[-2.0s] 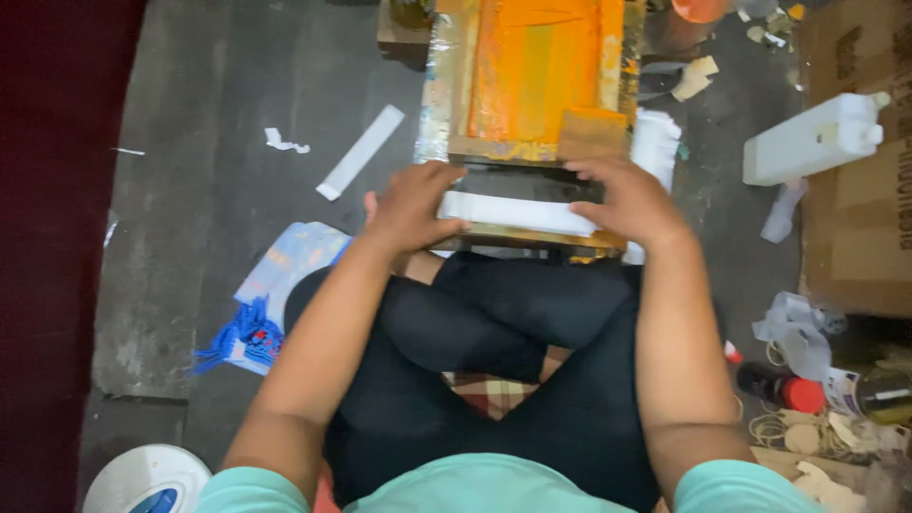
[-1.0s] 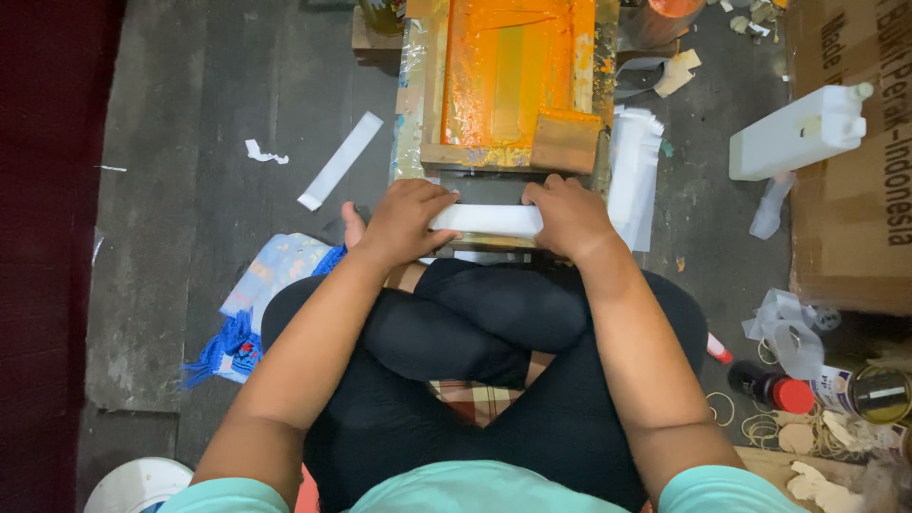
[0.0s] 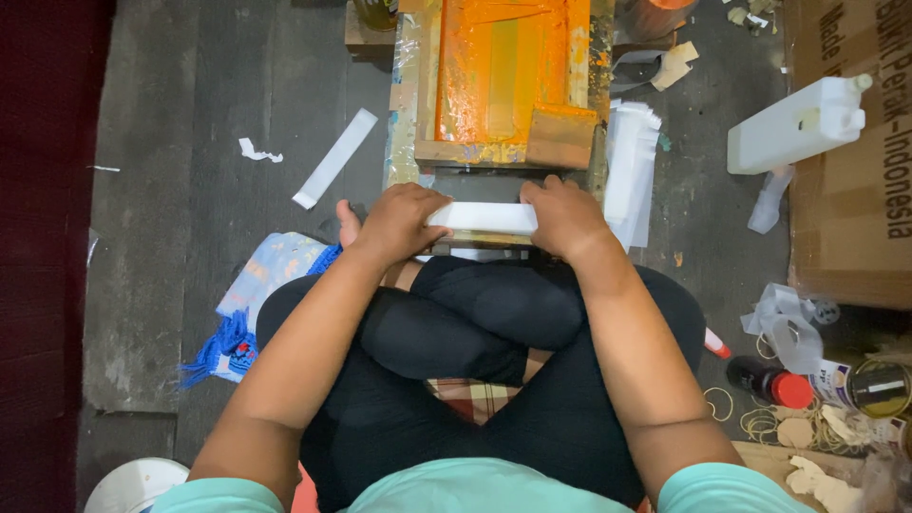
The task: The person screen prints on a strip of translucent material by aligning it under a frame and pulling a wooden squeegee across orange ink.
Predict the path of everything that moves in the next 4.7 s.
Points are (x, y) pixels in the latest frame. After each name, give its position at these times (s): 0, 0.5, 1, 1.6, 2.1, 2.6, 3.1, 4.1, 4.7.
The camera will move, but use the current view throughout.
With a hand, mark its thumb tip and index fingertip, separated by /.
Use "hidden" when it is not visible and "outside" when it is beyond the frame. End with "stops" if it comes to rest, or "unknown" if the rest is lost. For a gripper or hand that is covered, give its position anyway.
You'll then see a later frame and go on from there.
translucent plastic strip: (487, 215) (487, 215) (487, 215) (487, 215) (488, 215) (486, 212) (489, 201) stops
left hand: (447, 232)/(450, 201) (449, 231)/(452, 201) (452, 233)/(451, 200) (453, 230)/(452, 199) (457, 225)/(451, 199) (460, 222)/(453, 195) (441, 201)/(447, 169) (429, 202)/(435, 172) (428, 201)/(435, 173)
right hand: (538, 236)/(529, 206) (535, 239)/(528, 205) (534, 234)/(534, 205) (535, 230)/(534, 207) (533, 230)/(530, 203) (518, 231)/(518, 205) (516, 223)/(518, 195) (526, 204)/(523, 189) (531, 207)/(524, 198)

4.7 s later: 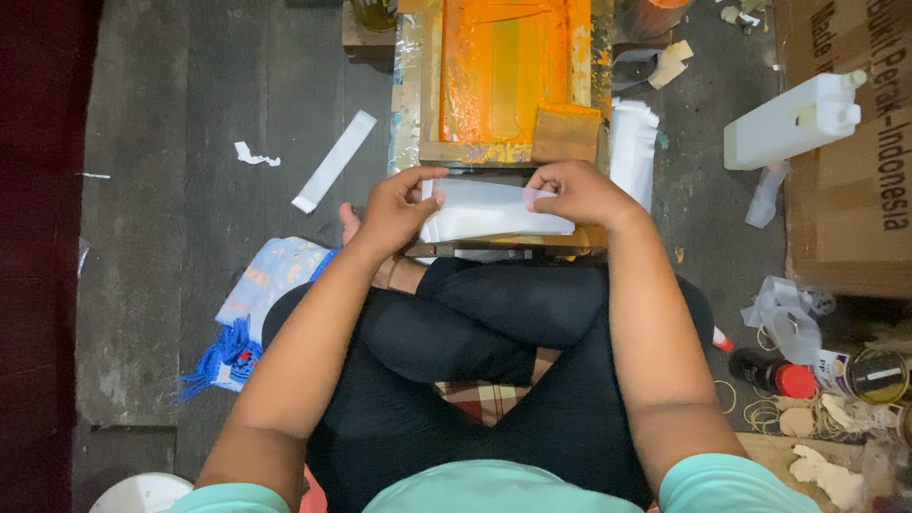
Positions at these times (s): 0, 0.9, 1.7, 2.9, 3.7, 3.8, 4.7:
translucent plastic strip: (494, 197) (495, 196) (496, 141) (539, 157) (529, 161) (525, 162) (485, 155)
left hand: (432, 202)/(439, 174) (433, 199)/(439, 169) (415, 143)/(414, 134) (468, 172)/(461, 159) (462, 174)/(459, 158) (454, 172)/(454, 155) (409, 158)/(411, 139)
right hand: (537, 206)/(528, 198) (547, 199)/(550, 198) (554, 143)/(559, 140) (502, 157)/(496, 135) (493, 152)/(497, 168) (497, 153)/(498, 162) (517, 150)/(517, 136)

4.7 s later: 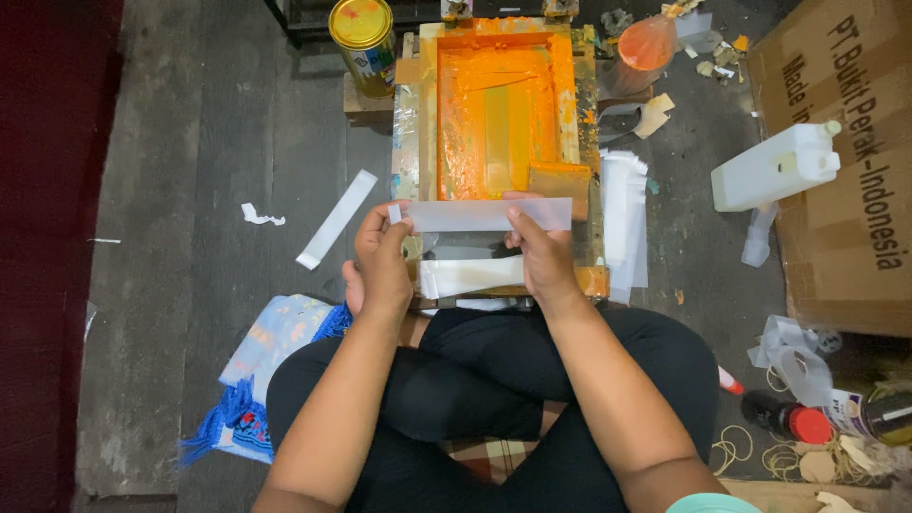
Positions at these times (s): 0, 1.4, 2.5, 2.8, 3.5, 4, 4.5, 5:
translucent plastic strip: (480, 215) (432, 224) (430, 231) (443, 223) (468, 203) (471, 195) stops
left hand: (407, 222)/(409, 204) (452, 231)/(447, 199) (466, 231)/(469, 207) (454, 226)/(453, 206) (405, 204)/(400, 189) (394, 203)/(389, 193) (393, 204)/(389, 196) (387, 206)/(384, 202)
right hand: (511, 211)/(510, 197) (498, 218)/(494, 201) (491, 229)/(499, 218) (508, 218)/(515, 206) (536, 205)/(538, 194) (548, 200)/(548, 186) (548, 201)/(547, 186) (552, 204)/(559, 191)

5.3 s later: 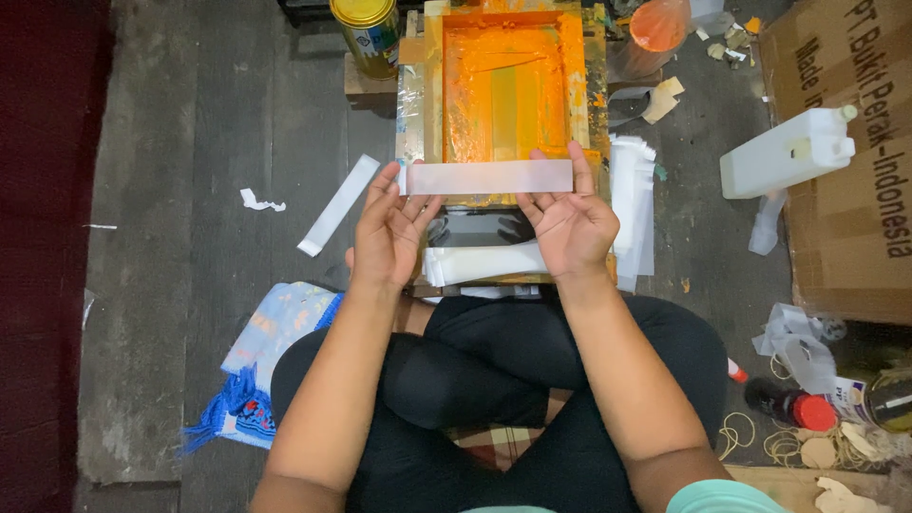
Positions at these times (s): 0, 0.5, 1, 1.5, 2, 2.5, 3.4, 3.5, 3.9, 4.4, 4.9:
translucent plastic strip: (486, 177) (481, 180) (482, 180) (513, 194) (550, 206) (546, 206) (487, 200) (481, 199) (456, 192) (455, 188) (443, 201)
left hand: (394, 186)/(396, 169) (401, 186)/(405, 162) (401, 187)/(407, 164) (428, 200)/(436, 182) (466, 215)/(473, 203) (475, 219)/(481, 211) (409, 199)/(416, 205) (405, 199)/(413, 202) (380, 193)/(389, 199) (377, 188)/(381, 185) (445, 203)/(443, 175)
right hand: (573, 198)/(573, 144) (560, 181)/(554, 153) (563, 179)/(554, 151) (533, 193)/(524, 166) (502, 206)/(498, 199) (503, 215)/(505, 213) (512, 203)/(509, 188) (511, 203)/(508, 188) (519, 196)/(516, 182) (523, 195)/(521, 176) (506, 203)/(504, 188)

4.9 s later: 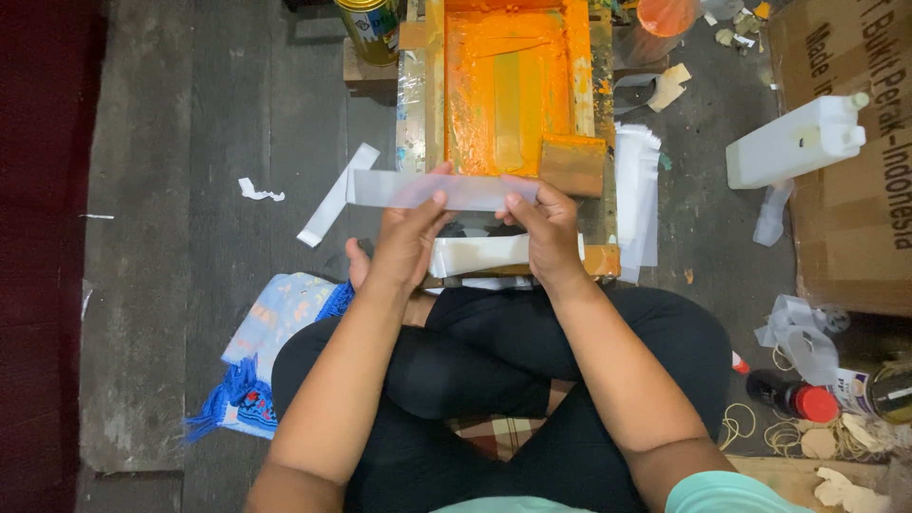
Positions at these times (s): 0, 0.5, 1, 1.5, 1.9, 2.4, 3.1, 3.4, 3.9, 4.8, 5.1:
translucent plastic strip: (443, 191) (435, 212) (443, 201) (468, 193) (489, 188) (490, 191) (492, 193) (503, 187) (536, 174) (506, 204) (507, 234)
left hand: (445, 193)/(443, 165) (477, 206)/(477, 181) (455, 194)/(457, 174) (441, 188)/(444, 168) (432, 182)/(438, 167) (430, 182)/(437, 167) (433, 181)/(440, 170) (440, 184)/(447, 172) (470, 209)/(474, 200) (496, 267)/(506, 233) (483, 278)/(500, 247)
right hand: (508, 193)/(506, 177) (485, 212)/(491, 205) (506, 199)/(507, 194) (535, 187)/(536, 184) (561, 180)/(564, 177) (518, 204)/(523, 195) (504, 210)/(507, 217) (515, 199)/(517, 205) (549, 177)/(553, 184) (531, 184)/(530, 162) (536, 204)/(547, 146)

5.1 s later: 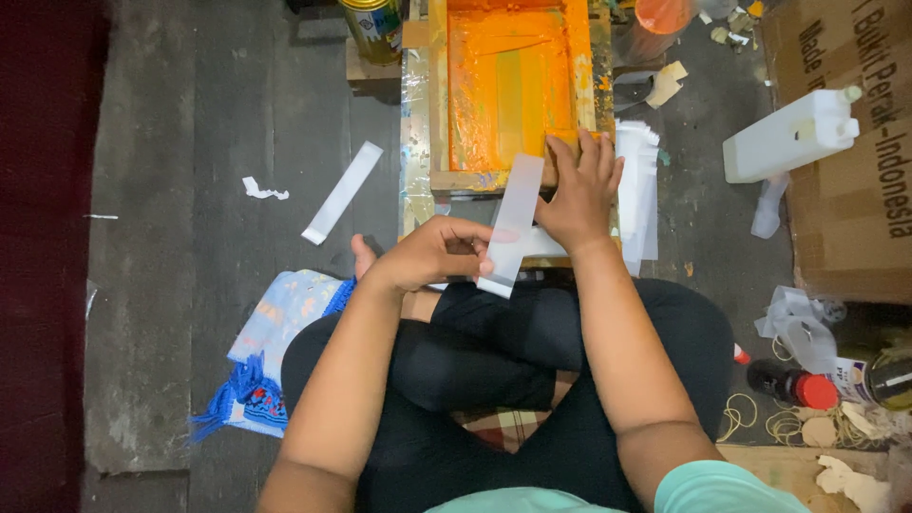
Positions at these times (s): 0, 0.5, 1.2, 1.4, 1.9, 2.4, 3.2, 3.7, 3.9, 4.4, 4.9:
translucent plastic strip: (513, 225) (501, 258) (496, 154) (502, 142) (505, 140) (507, 135) (518, 137) (518, 137) hidden hidden hidden
wooden screen printing frame with orange ink: (512, 87) (508, 83) (517, 26) (519, 14) (521, 26) (512, 28) (515, 47) (511, 83) (509, 93) stops
wooden squeegee: (577, 157) (581, 144) (610, 57) (612, 46) (608, 48) (603, 49) (596, 85) (577, 138) (572, 151) (569, 155) (568, 163)
left hand: (491, 268)/(506, 238) (475, 292)/(496, 268) (491, 189)/(479, 166) (507, 207)/(496, 171) (524, 220)/(513, 186) (522, 219)/(508, 183) (454, 145)/(409, 106) (457, 183)/(424, 137) (457, 195)/(425, 148) (455, 193)/(422, 148) (436, 196)/(417, 164)
right hand: (540, 197)/(550, 140) (536, 183)/(557, 152) (561, 93)/(583, 42) (559, 84)/(580, 42) (557, 86)/(576, 46) (553, 90)/(572, 50) (535, 135)/(573, 82) (533, 190)/(545, 115) (530, 203)/(536, 132) (530, 204)/(532, 132) (541, 187)/(537, 142)

